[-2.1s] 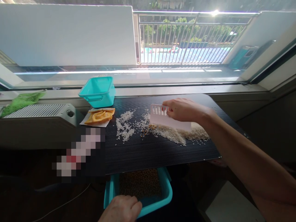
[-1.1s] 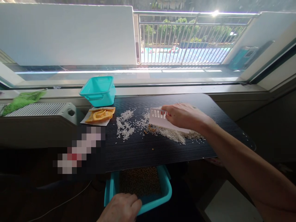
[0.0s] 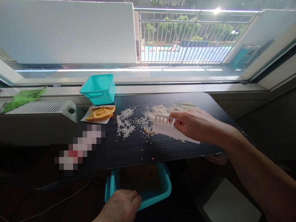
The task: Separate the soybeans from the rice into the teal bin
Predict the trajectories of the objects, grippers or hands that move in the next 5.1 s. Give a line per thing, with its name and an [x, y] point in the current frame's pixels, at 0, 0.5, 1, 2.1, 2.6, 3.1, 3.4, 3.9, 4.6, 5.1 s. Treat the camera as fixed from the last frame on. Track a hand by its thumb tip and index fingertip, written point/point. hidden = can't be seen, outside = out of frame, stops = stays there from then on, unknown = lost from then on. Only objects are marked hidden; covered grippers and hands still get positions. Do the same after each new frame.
white slotted plastic scraper: [174, 129] [177, 134] [169, 133] [155, 132] [162, 140] [174, 148] [170, 141] [163, 146] [146, 158] [115, 173]
teal bin with soybeans: [138, 184] [139, 186] [139, 185] [140, 184] [140, 185] [140, 185] [140, 185] [140, 185] [136, 184] [125, 188]
loose yellow soybeans: [148, 131] [149, 132] [147, 137] [145, 142] [139, 157] [150, 143] [150, 143] [141, 153] [124, 168] hidden
left hand: [129, 207]/[136, 208] [131, 209]/[136, 212] [130, 208]/[137, 211] [132, 209]/[137, 212] [132, 207]/[137, 212] [132, 208]/[137, 213] [132, 208]/[137, 214] [133, 208]/[137, 213] [128, 208]/[132, 213] [116, 213]/[122, 217]
right hand: [176, 122]/[173, 123] [180, 126]/[178, 129] [173, 127]/[171, 128] [160, 128]/[156, 127] [170, 139]/[168, 141] [183, 146]/[179, 147] [178, 139]/[175, 139] [172, 145]/[171, 148] [156, 154]/[154, 158] [132, 174]/[125, 181]

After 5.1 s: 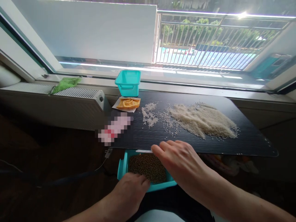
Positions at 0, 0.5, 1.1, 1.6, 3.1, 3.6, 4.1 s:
white slotted plastic scraper: [150, 151] [169, 133] [188, 111] [147, 121] hidden [201, 105] [249, 103]
teal bin with soybeans: [147, 170] [159, 171] [160, 173] [160, 173] hidden hidden [220, 165]
left hand: [141, 188]/[145, 192] [150, 188]/[155, 190] [155, 186]/[154, 190] [158, 191]/[154, 190] unknown
right hand: [165, 154]/[159, 158] [173, 125]/[172, 127] [194, 106]/[192, 105] [151, 114]/[149, 113] unknown

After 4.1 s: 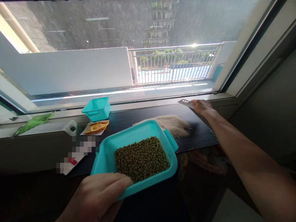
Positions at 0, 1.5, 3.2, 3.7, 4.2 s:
white slotted plastic scraper: [191, 105] [203, 122] [194, 122] [203, 126] hidden
teal bin with soybeans: [136, 159] [178, 98] stops
empty teal bin: [97, 109] [97, 109] [98, 109] [124, 127] [185, 170]
left hand: [120, 194]/[131, 191] [177, 102]/[176, 99] [100, 104]/[91, 102] unknown
right hand: [189, 106]/[190, 104] [209, 126]/[207, 129] [193, 115]/[195, 119] [200, 118]/[201, 119] unknown

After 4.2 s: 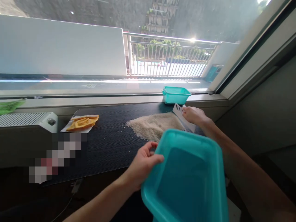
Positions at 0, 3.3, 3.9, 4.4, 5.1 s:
white slotted plastic scraper: hidden hidden [193, 155] [131, 124] [138, 121]
empty teal bin: [186, 179] [188, 172] [185, 173] [183, 178] [182, 177]
pile of white rice: [155, 126] [155, 126] [155, 126] [155, 126] [158, 132]
left hand: [166, 157]/[163, 147] [186, 164]/[183, 172] [183, 164]/[180, 172] [174, 168]/[174, 176] [173, 163]/[172, 173]

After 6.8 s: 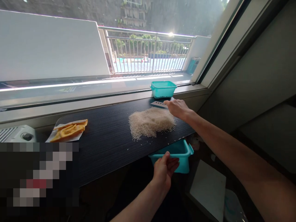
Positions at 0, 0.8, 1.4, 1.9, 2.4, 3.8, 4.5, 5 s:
white slotted plastic scraper: [161, 105] [191, 111] [170, 112] [167, 123] [165, 124] [148, 112] [141, 112] [154, 98]
empty teal bin: [172, 157] [179, 157] [180, 153] [176, 157] [174, 158] [167, 157] [164, 161] [167, 158]
pile of white rice: [152, 122] [152, 122] [151, 122] [149, 124] [149, 125] [148, 127] [144, 128] [146, 129]
left hand: [170, 150]/[169, 155] [179, 153]/[180, 158] [177, 150]/[180, 154] [177, 148]/[177, 154] [173, 150]/[175, 156] [165, 150]/[167, 156] [163, 152]/[164, 158] [164, 152]/[165, 160]
right hand: [169, 106]/[164, 104] [193, 108]/[189, 108] [172, 116]/[170, 117] [161, 117]/[160, 118] [161, 118]/[159, 118] [148, 115]/[149, 117] [143, 119]/[143, 119] [157, 102]/[157, 103]

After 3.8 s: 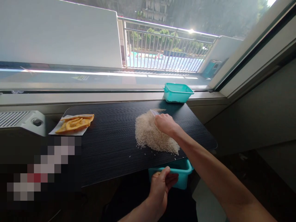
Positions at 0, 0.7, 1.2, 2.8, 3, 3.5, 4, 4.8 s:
white slotted plastic scraper: [157, 117] [150, 117] [165, 103] [166, 137] [174, 135] [167, 134] [161, 142] [180, 143]
empty teal bin: [171, 173] [167, 177] [171, 173] [169, 182] [172, 181] [168, 180] [168, 182] [171, 181]
pile of white rice: [154, 133] [149, 133] [152, 135] [149, 134] [150, 135] [148, 134] [147, 135] [150, 138]
left hand: [170, 164]/[171, 172] [167, 166]/[167, 174] [169, 166]/[169, 175] [179, 176]/[177, 181] [177, 175]/[177, 180] [175, 173]/[175, 178] [176, 181]/[172, 188] [174, 177]/[175, 182]
right hand: [157, 120]/[157, 122] [151, 124]/[150, 124] [168, 107]/[167, 108] [172, 151]/[168, 151] [180, 145]/[177, 147] [167, 146]/[165, 146] [160, 154]/[158, 154] [184, 139]/[183, 144]

